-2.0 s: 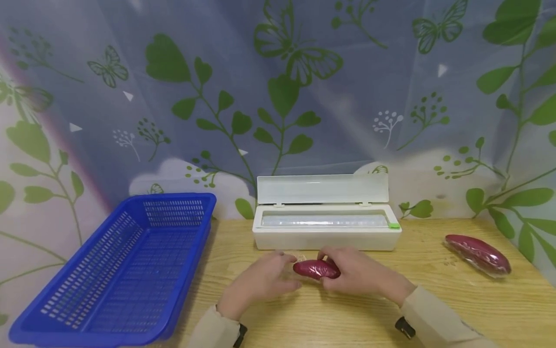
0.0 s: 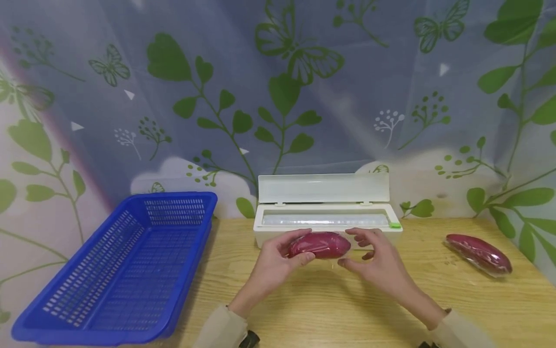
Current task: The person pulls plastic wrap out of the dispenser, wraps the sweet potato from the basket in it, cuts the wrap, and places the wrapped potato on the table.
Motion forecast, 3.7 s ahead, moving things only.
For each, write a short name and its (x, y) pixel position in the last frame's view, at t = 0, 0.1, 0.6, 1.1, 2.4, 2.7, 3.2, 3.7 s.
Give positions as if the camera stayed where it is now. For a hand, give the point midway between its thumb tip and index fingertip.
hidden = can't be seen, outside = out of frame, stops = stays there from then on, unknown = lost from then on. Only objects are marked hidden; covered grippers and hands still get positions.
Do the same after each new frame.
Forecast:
plastic-wrapped purple sweet potato: (319, 246) (317, 245) (326, 251) (330, 260) (336, 263) (335, 265) (349, 268) (399, 262)
left hand: (311, 239) (310, 239) (321, 247) (320, 242) (318, 260) (318, 262) (316, 258) (285, 264)
right hand: (339, 242) (337, 241) (335, 238) (332, 242) (341, 259) (338, 261) (347, 266) (397, 265)

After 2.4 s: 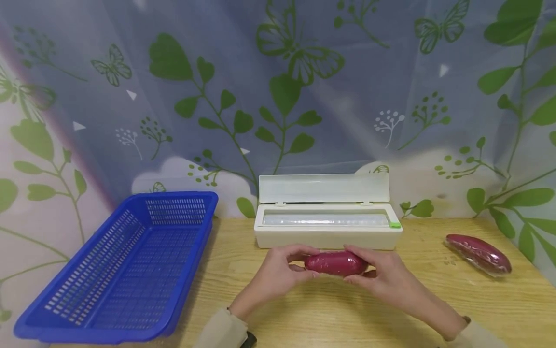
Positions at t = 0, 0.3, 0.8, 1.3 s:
plastic-wrapped purple sweet potato: (336, 263) (335, 265) (349, 268) (399, 262)
left hand: (318, 260) (318, 262) (316, 257) (286, 264)
right hand: (341, 259) (338, 260) (347, 265) (397, 264)

